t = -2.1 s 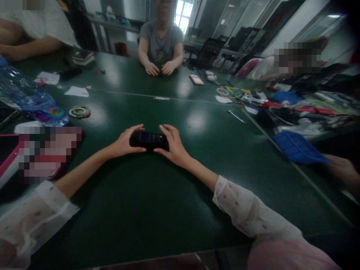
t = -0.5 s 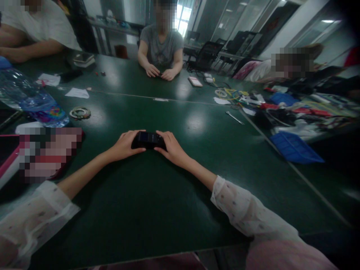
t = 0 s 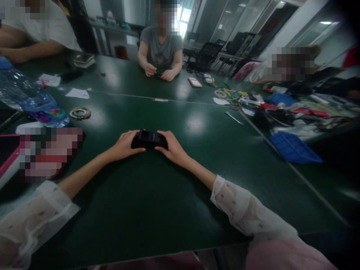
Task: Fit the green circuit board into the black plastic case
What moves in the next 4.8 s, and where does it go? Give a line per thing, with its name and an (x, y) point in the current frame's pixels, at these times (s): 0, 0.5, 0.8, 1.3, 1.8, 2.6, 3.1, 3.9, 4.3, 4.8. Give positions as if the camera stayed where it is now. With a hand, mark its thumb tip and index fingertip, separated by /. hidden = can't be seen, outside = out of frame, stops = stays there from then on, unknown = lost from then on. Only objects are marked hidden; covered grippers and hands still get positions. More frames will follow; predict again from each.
black plastic case: (151, 139) (153, 138) (154, 136) (167, 124) (173, 129) (172, 128) (171, 128) (170, 125) (157, 131) (150, 137)
left hand: (145, 149)/(144, 132) (145, 150)/(143, 132) (145, 149)/(143, 131) (145, 148)/(145, 130) (144, 149)/(145, 131) (145, 148)/(145, 131) (145, 148)/(145, 131) (145, 147)/(146, 130) (143, 146)/(145, 131) (145, 149)/(140, 122)
right hand: (157, 148)/(157, 132) (157, 146)/(158, 129) (158, 145)/(160, 128) (169, 134)/(176, 120) (174, 133)/(182, 122) (176, 130)/(180, 124) (175, 130)/(178, 125) (172, 132)/(179, 122) (164, 140)/(166, 127) (157, 146)/(159, 129)

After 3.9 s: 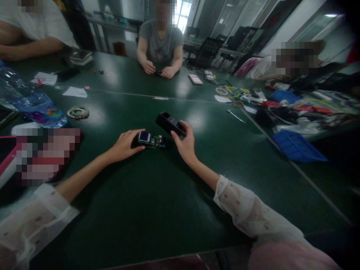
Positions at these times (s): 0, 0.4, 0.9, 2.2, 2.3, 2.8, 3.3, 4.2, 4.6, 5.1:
black plastic case: (170, 124) (157, 131) (150, 138) stops
left hand: (145, 147)/(145, 130) (143, 146)/(144, 130) (145, 149)/(139, 122) (145, 149)/(143, 129) (145, 150)/(144, 129) (145, 149)/(144, 129) (144, 147)/(144, 129) (140, 135)/(145, 131) (141, 137)/(145, 132) (142, 138)/(144, 132)
right hand: (173, 132)/(180, 121) (165, 140)/(166, 127) (157, 147)/(159, 129) (158, 146)/(158, 134) (157, 148)/(157, 135) (158, 147)/(157, 134) (158, 146)/(158, 134) (157, 148)/(158, 135) stops

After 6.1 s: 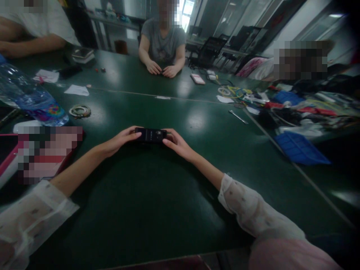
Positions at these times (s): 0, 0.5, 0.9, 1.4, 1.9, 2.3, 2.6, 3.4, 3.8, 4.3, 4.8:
black plastic case: (151, 136) (152, 137) (151, 136) (155, 137) (156, 136) (165, 126) (175, 126) stops
left hand: (143, 133)/(145, 129) (138, 124)/(145, 125) (139, 129)/(145, 126) (140, 129)/(144, 129) (136, 126)/(143, 129) (136, 126)/(145, 128) (137, 126)/(146, 128) (137, 125)/(145, 128) (139, 133)/(146, 127) (139, 137)/(145, 127) (140, 137)/(145, 127)
right hand: (164, 141)/(161, 131) (164, 142)/(162, 131) (163, 141)/(161, 133) (159, 147)/(161, 128) (159, 146)/(161, 132) (168, 136)/(173, 125) (174, 133)/(181, 124) (174, 135)/(183, 121) (175, 135)/(182, 122) (175, 136)/(181, 124) (173, 135)/(181, 125)

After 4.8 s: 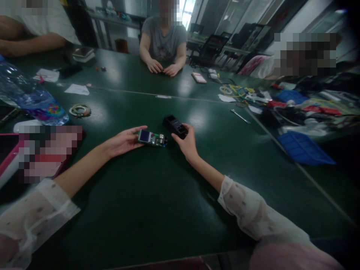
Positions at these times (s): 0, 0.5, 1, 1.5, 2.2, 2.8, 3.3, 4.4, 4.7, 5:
black plastic case: (175, 127) (176, 126) (171, 122) (158, 131) (155, 136) (154, 139) (154, 137) stops
left hand: (140, 137)/(146, 126) (139, 134)/(146, 127) (139, 130)/(145, 127) (139, 129)/(144, 128) (139, 129)/(145, 128) (142, 134)/(146, 127) (140, 128)/(146, 127) stops
right hand: (174, 134)/(182, 124) (176, 133)/(183, 124) (174, 132)/(179, 120) (164, 141)/(166, 126) (160, 145)/(161, 131) stops

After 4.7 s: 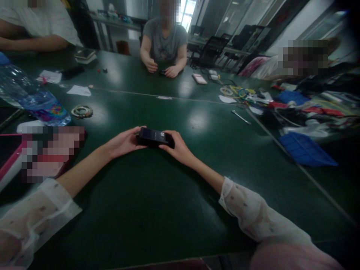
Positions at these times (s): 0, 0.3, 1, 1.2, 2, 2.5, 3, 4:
black plastic case: (155, 137) (156, 137) (158, 135) (159, 133) (176, 121) (180, 124) (177, 128) (177, 127)
green circuit board with small screen: hidden hidden (146, 142) (148, 141) (152, 137) stops
right hand: (161, 147)/(162, 133) (161, 147)/(163, 134) (162, 144)/(165, 132) (163, 143)/(167, 130) (177, 131)/(185, 122) stops

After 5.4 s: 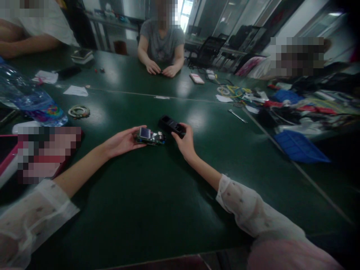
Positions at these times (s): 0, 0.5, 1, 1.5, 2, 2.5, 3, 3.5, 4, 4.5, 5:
black plastic case: (172, 127) (169, 123) (157, 130) (153, 136) (153, 138) (152, 140) (152, 139) (151, 147) (147, 158) stops
left hand: (138, 129)/(146, 126) (137, 129)/(145, 126) (137, 128)/(143, 127) (136, 126)/(143, 128) (141, 134)/(146, 127) (139, 140)/(145, 125) (139, 138)/(146, 127) (140, 142)/(145, 136) (135, 154)/(136, 150) (135, 152)/(139, 150) (134, 145)/(140, 148)
right hand: (174, 133)/(180, 124) (174, 130)/(178, 120) (165, 138)/(166, 124) (160, 145)/(159, 130) (159, 147)/(159, 131) (159, 148)/(159, 134) (158, 149)/(159, 134) (156, 158)/(160, 142) (154, 168)/(156, 148) (152, 173)/(154, 150) (150, 173)/(152, 149)

